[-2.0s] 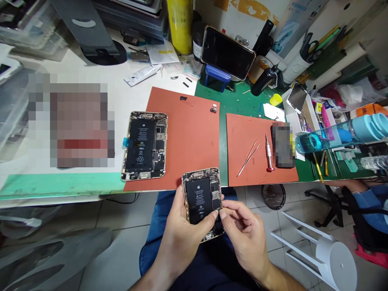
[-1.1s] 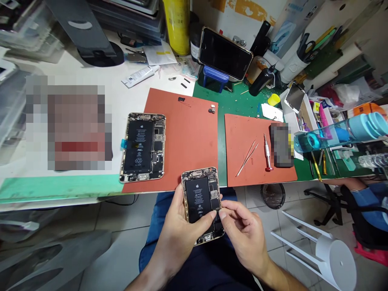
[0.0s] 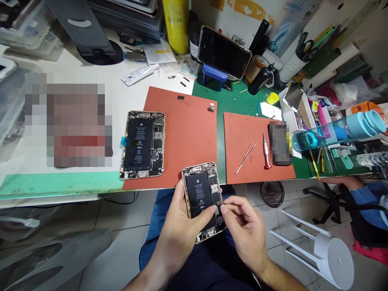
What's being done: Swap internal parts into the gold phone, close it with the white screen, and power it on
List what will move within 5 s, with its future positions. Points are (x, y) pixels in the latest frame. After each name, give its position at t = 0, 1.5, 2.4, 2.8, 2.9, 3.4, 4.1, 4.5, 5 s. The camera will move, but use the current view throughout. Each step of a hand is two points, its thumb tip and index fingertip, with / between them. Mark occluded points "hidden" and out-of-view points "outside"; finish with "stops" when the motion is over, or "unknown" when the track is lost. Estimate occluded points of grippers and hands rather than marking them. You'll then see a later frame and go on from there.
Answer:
open gold phone chassis with battery: (204, 201) (205, 198) (196, 208) (196, 208) (196, 206) (195, 203) (208, 198) stops
left hand: (218, 201)/(202, 178) (220, 202)/(202, 177) (213, 216)/(182, 189) (219, 213)/(175, 183) (219, 212)/(171, 180) (214, 213)/(174, 177) (222, 199)/(199, 169) (224, 197)/(195, 164) (225, 196)/(196, 163)
right hand: (223, 208)/(222, 205) (227, 210)/(221, 210) (231, 225)/(221, 223) (229, 225)/(220, 224) (230, 225)/(221, 224) (226, 227)/(219, 224) (229, 204)/(225, 200) (226, 202)/(223, 201) (225, 201)/(222, 201)

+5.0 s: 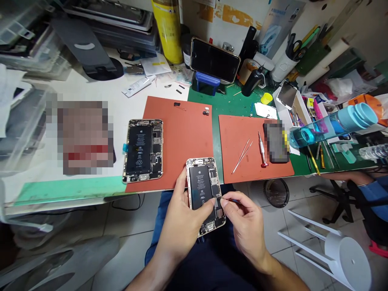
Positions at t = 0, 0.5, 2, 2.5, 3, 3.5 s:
left hand: (220, 194)/(194, 165) (220, 196)/(196, 165) (218, 196)/(201, 174) (218, 195)/(206, 172) stops

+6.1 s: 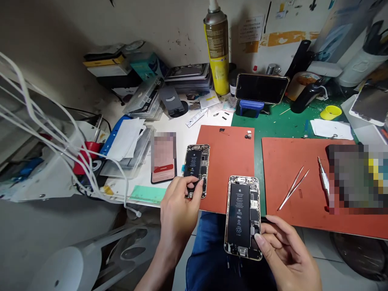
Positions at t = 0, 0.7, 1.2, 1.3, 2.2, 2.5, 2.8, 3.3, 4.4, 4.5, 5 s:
open gold phone chassis with battery: (244, 217) (242, 214) (241, 210) (241, 210) (241, 209) (241, 209) (241, 209) (241, 209) (242, 266) (242, 266) (238, 227)
left hand: (198, 182)/(199, 183) (195, 181)/(200, 183) (222, 233)/(223, 243) (227, 235)/(233, 237) (251, 231)/(248, 220) (253, 231)/(249, 224) (252, 230)/(249, 222) (241, 227)/(248, 235) (243, 243)/(246, 225) (244, 242)/(246, 225) (233, 207)/(236, 195)
right hand: (261, 234)/(265, 218) (257, 230)/(263, 218) (259, 230)/(260, 217) (261, 230)/(258, 218) (258, 233)/(255, 224) (258, 232)/(255, 221) (259, 233)/(257, 222) (253, 239)/(248, 236) (255, 249)/(248, 240) (256, 247)/(248, 239) (247, 207)/(242, 200)

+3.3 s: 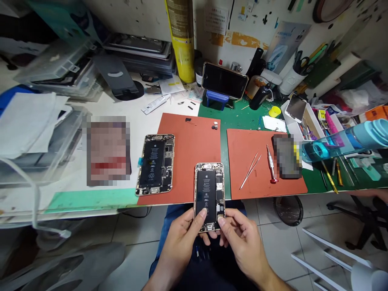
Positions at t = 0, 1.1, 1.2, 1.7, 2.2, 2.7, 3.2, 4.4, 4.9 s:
open gold phone chassis with battery: (209, 196) (210, 245) (210, 245) (206, 210) (198, 177) (194, 175) (191, 173) (195, 176) (195, 176)
left hand: (209, 212)/(216, 218) (211, 224)/(213, 209) (212, 223)/(214, 210) (201, 192)/(204, 183) (181, 201)/(187, 190) (170, 188)/(179, 176) (172, 188)/(175, 188) (176, 193)/(183, 181) (178, 188)/(185, 179)
right hand: (220, 220)/(215, 220) (222, 227)/(216, 221) (223, 225)/(215, 221) (214, 189)/(209, 186) (202, 163)/(205, 171) (206, 159)/(209, 165) (198, 134)/(196, 140) (213, 162)/(218, 170) (208, 136)/(208, 141)

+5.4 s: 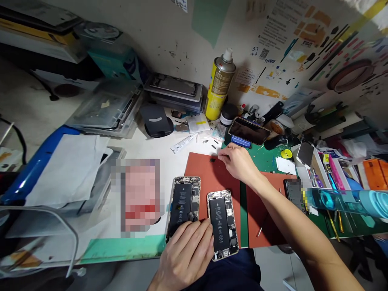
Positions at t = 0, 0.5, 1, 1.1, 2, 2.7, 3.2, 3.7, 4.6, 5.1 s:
small black phone part with thin cable: (214, 157) (213, 161) (217, 192) (217, 193) (215, 196) (218, 193) (217, 193) (216, 195) (213, 197) (212, 196)
left hand: (207, 237)/(214, 228) (207, 236)/(213, 228) (207, 236)/(214, 227) (208, 236)/(214, 227) (208, 235)/(214, 226) (210, 232)/(215, 222) (219, 221)/(217, 204) (220, 221)/(217, 204) (214, 221)/(215, 204) (208, 224)/(214, 206)
right hand: (224, 156)/(219, 160) (219, 160)/(214, 163) (220, 186)/(217, 191) (218, 187)/(217, 192) (215, 192)/(217, 197) (220, 186)/(218, 193) (218, 190)/(216, 195) (219, 188)/(216, 196) (219, 199)/(212, 196) (217, 198)/(212, 196)

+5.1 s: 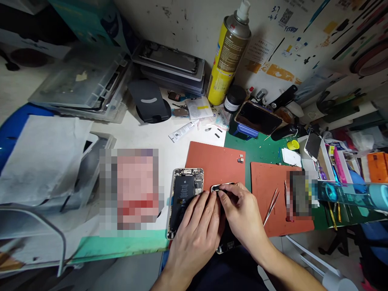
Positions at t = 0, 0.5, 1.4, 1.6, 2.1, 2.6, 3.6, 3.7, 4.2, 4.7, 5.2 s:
small black phone part with thin cable: (216, 189) (218, 191) (213, 190) (214, 190) (234, 190) (228, 189) (219, 188) stops
left hand: (212, 218)/(218, 200) (216, 217)/(220, 201) (211, 222)/(216, 213) (211, 222)/(216, 212) (214, 222)/(218, 214) (209, 227)/(221, 213) (209, 221)/(220, 210) (210, 221)/(221, 209) (216, 212)/(221, 197) (220, 211)/(221, 195) (220, 211)/(221, 194)
right hand: (221, 191)/(216, 188) (222, 188)/(218, 193) (218, 191)/(211, 191) (220, 189)/(212, 189) (236, 191)/(231, 196) (219, 211)/(224, 220) (222, 182)/(218, 188) (222, 182)/(218, 189) (221, 184)/(220, 191) (222, 184)/(221, 189) (224, 184)/(220, 186)

